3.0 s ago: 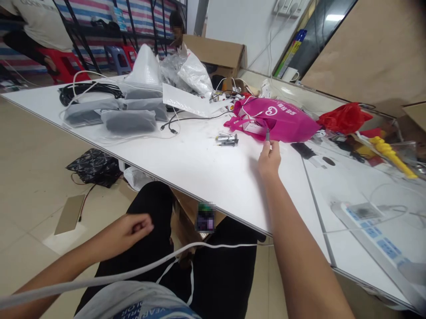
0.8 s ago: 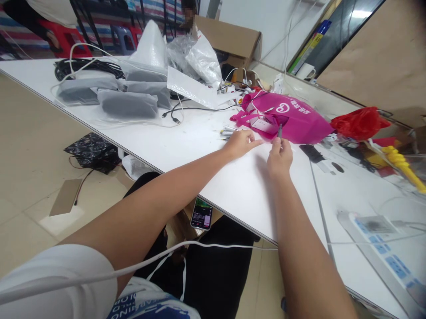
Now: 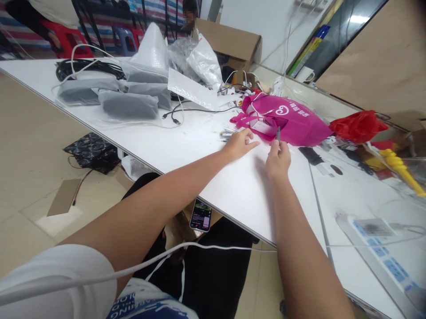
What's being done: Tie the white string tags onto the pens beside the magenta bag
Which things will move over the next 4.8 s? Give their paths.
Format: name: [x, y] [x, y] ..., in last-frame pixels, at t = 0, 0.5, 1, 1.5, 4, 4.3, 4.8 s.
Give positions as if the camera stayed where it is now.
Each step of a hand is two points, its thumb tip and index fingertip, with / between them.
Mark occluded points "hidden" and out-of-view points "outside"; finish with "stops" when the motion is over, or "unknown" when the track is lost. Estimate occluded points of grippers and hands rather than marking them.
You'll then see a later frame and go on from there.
gray pen: [278, 137] [278, 137] [277, 136] [277, 137] [257, 140] [255, 138] [246, 126]
left hand: [258, 144]/[250, 140] [256, 148]/[251, 142] [259, 142]/[252, 141] [267, 137]/[257, 151] [264, 139]/[255, 142] [266, 138]/[259, 141] [245, 116]/[245, 122]
right hand: [275, 138]/[270, 147] [275, 139]/[270, 146] [275, 138]/[269, 146] [275, 138]/[270, 146] [253, 143]/[254, 147] [255, 142]/[254, 150] [254, 146]/[252, 152]

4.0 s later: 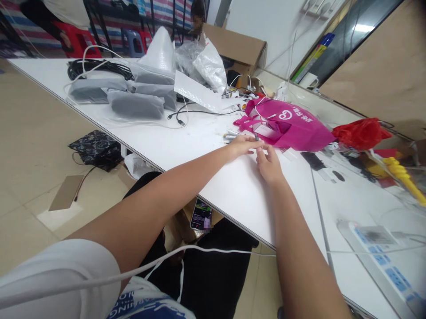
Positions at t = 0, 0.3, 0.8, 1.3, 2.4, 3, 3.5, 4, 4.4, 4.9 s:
gray pen: [260, 143] [258, 141] [250, 129] [248, 143] [259, 139] [258, 141] hidden hidden hidden hidden
left hand: [267, 142]/[258, 145] [269, 141]/[262, 144] [249, 119]/[249, 124] [248, 147]/[251, 148] [267, 137]/[263, 145] [267, 135]/[264, 141] [248, 120]/[244, 128] [243, 144]/[242, 143] [247, 125]/[247, 131] [266, 154]/[265, 151]
right hand: [256, 145]/[256, 150] [258, 145]/[256, 153] [256, 149]/[254, 155] [265, 144]/[262, 152] [258, 140]/[256, 151] stops

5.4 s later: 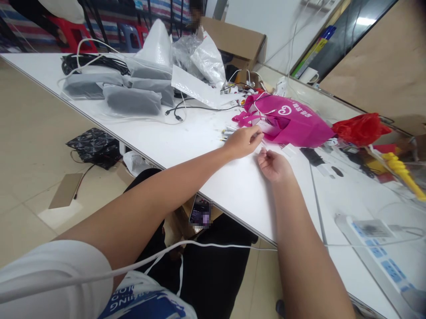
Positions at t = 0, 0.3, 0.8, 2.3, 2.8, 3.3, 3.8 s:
white string tag: [264, 146] [269, 150] [270, 153] stops
left hand: [262, 136]/[260, 140] [261, 134]/[259, 139] [244, 138]/[246, 138] unknown

